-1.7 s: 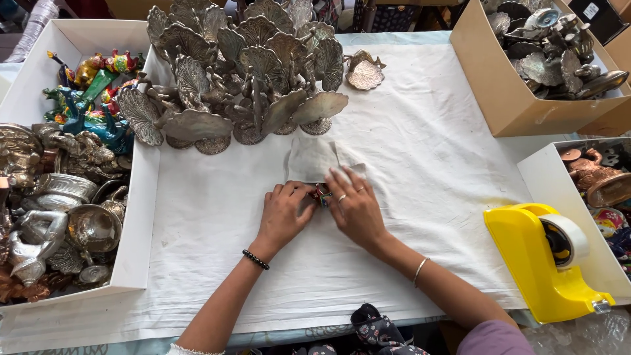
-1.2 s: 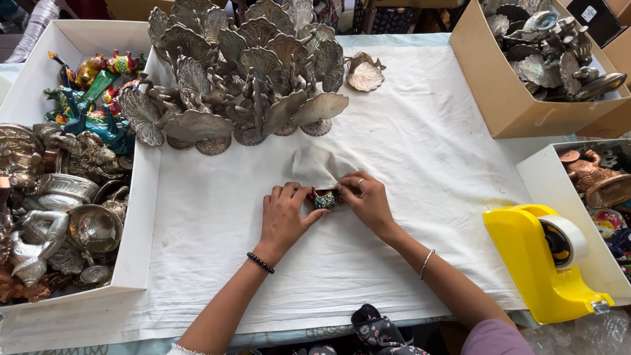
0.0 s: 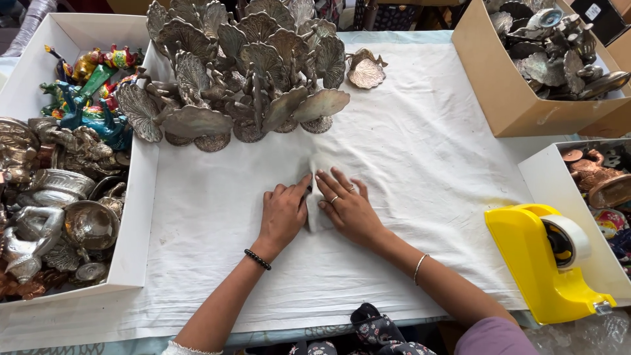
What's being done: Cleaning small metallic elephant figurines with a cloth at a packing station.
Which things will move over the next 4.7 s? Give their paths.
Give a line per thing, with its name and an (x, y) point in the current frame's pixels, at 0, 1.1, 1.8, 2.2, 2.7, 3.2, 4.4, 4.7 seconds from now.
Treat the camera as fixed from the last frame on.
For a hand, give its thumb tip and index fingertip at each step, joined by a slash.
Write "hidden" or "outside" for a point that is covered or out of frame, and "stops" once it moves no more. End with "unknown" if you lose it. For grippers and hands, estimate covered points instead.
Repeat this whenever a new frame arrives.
small red enamel elephant figurine: (309, 191) (306, 195) hidden hidden (311, 199) (331, 203) (323, 197) (323, 191)
small white cleaning cloth: (319, 199) (314, 201) (329, 188) (319, 189) (318, 195) (333, 183) (326, 187) (332, 176)
left hand: (308, 202)/(307, 176) (303, 192)/(307, 167) (311, 204)/(313, 178) (308, 208)/(308, 174) (307, 201)/(312, 175) (320, 208)/(319, 180) (315, 194)/(310, 183) (322, 210)/(316, 183)
right hand: (324, 203)/(318, 179) (323, 208)/(318, 180) (343, 198)/(324, 183) (323, 213)/(309, 188) (330, 203)/(314, 185) (337, 183)/(337, 183) (333, 197)/(325, 177) (338, 187)/(330, 167)

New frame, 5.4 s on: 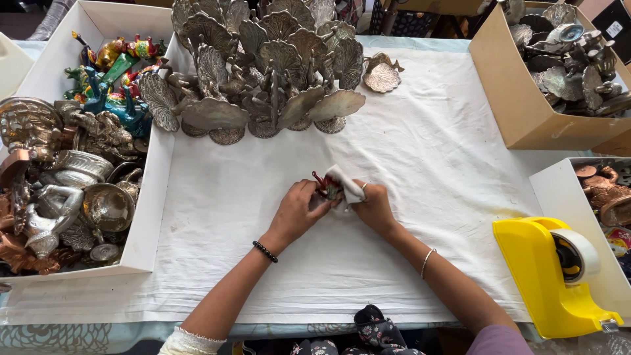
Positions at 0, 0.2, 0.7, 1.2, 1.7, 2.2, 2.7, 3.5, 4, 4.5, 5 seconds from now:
small red enamel elephant figurine: (329, 187) (328, 190) (339, 180) (333, 184) (330, 192) (326, 193) (318, 176) (333, 183) (327, 183) (310, 187) (318, 194)
small white cleaning cloth: (347, 184) (341, 187) (354, 179) (357, 183) (339, 184) (338, 188) (354, 172) (347, 181) (353, 176) (325, 195) (332, 200)
left hand: (331, 204)/(320, 191) (329, 210)/(323, 204) (332, 206)/(324, 201) (329, 201)/(327, 175) (330, 196)/(324, 204) (323, 186)/(316, 216) (304, 174)/(312, 204) (334, 197)/(327, 191) (327, 190)/(323, 180) (325, 195)/(319, 173) (326, 205)/(322, 189)
right hand: (346, 198)/(340, 185) (339, 200)/(335, 179) (345, 185)/(343, 187) (353, 180)/(350, 186) (338, 202)/(337, 186) (332, 207)/(333, 189) (347, 191)/(346, 174) (341, 199)/(337, 187) (355, 181)/(351, 174) (334, 214)/(320, 183) (330, 212)/(325, 192)

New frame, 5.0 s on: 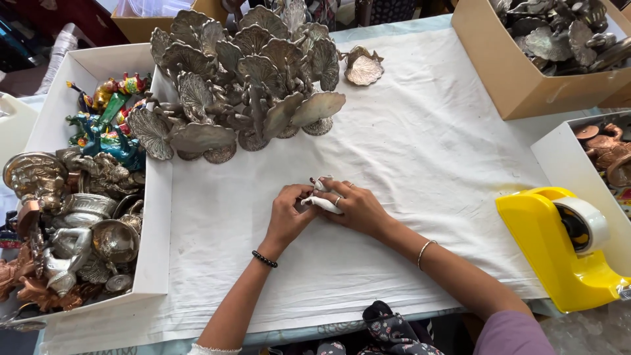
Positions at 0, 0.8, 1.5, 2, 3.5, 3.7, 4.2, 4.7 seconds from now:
small red enamel elephant figurine: (309, 196) (317, 195) (325, 194) (309, 194) (330, 192) (328, 192) (328, 191) (304, 191)
small white cleaning cloth: (323, 200) (320, 189) (339, 195) (321, 176) (339, 211) (338, 209) (343, 205) (322, 179)
left hand: (319, 206)/(313, 191) (312, 199)/(288, 160) (327, 208)/(320, 198) (307, 193)/(305, 202) (317, 196)/(312, 190) (318, 198)/(315, 193) (323, 202)/(315, 185) (307, 189)/(305, 180)
right hand: (323, 212)/(315, 193) (325, 206)/(322, 174) (330, 192)/(339, 197) (334, 185)/(329, 183) (337, 176)/(327, 185) (339, 177)/(333, 189) (329, 193)/(327, 195) (342, 197)/(329, 171)

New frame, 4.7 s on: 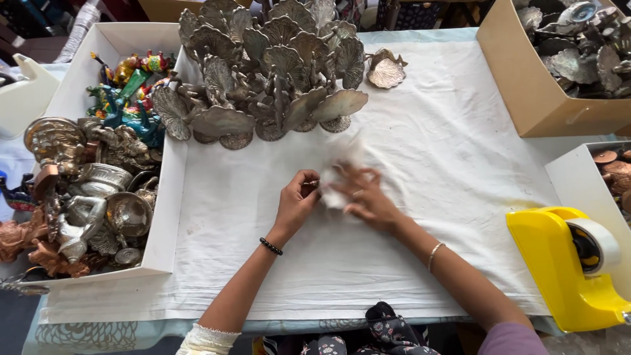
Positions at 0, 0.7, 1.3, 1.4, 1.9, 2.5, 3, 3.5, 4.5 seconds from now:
small red enamel elephant figurine: (318, 187) (345, 195) (325, 197) (326, 197) (350, 195) (345, 187) (344, 196) (335, 197) (330, 196)
small white cleaning cloth: (340, 177) (355, 178) (335, 200) (335, 199) (363, 173) (357, 193) (351, 181) (352, 180) (346, 191)
left hand: (321, 186)/(320, 177) (335, 200)/(338, 187) (326, 202)/(320, 164) (325, 202)/(321, 163) (342, 205)/(328, 165) (337, 205)/(334, 177) (338, 205)/(335, 179) (341, 207)/(337, 187) (341, 204)/(336, 191)
right hand: (358, 197)/(348, 170) (364, 174)/(360, 164) (338, 210)/(325, 182) (337, 211)/(326, 182) (373, 165)/(367, 158) (356, 172)/(352, 176) (371, 170)/(359, 166) (357, 194)/(352, 173) (354, 184)/(349, 170)

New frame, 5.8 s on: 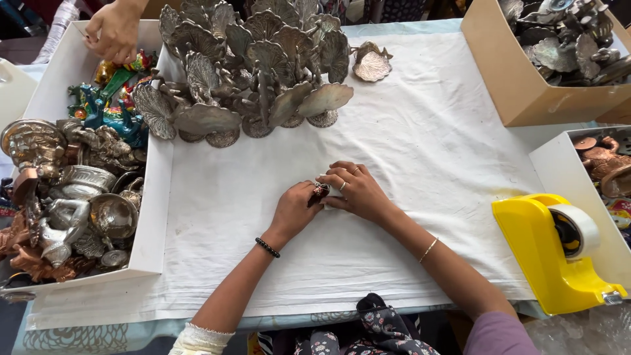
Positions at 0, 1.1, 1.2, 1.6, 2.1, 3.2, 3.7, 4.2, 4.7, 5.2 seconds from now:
small white cleaning cloth: (329, 190) (357, 159) (357, 164) (328, 191) (343, 182) (327, 176) (336, 180) (325, 189) (340, 185) (326, 187)
right hand: (324, 201)/(320, 179) (364, 154)/(344, 159) (374, 155)/(353, 147) (326, 200)/(318, 179) (351, 170)/(343, 160) (333, 187)/(335, 167) (329, 199)/(330, 182) (324, 225)/(318, 206) (340, 179)/(334, 164) (327, 197)/(322, 177)

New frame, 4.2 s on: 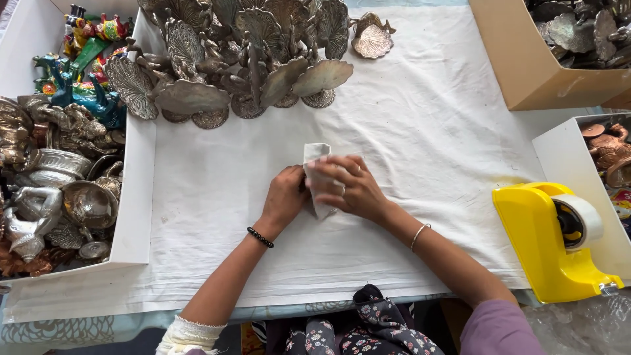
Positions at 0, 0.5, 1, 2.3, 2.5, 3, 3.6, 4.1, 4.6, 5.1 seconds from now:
small white cleaning cloth: (318, 176) (334, 171) (320, 173) (327, 162) (330, 148) (323, 167) (309, 169) (323, 164) (317, 169) (308, 168)
left hand: (306, 186)/(306, 177) (321, 188)/(320, 174) (318, 188)/(312, 182) (319, 187)/(315, 168) (323, 186)/(316, 172) (320, 187)/(314, 175) (318, 187)/(310, 179) (320, 185)/(313, 178) (318, 184)/(314, 181) (315, 183)/(313, 180)
right hand: (317, 213)/(311, 194) (334, 165)/(328, 149) (321, 184)/(316, 162) (333, 164)/(328, 159) (349, 157)/(341, 147) (329, 170)/(325, 159) (320, 185)/(314, 170) (330, 166)/(330, 160) (324, 177)/(318, 162) (323, 180)/(312, 159)

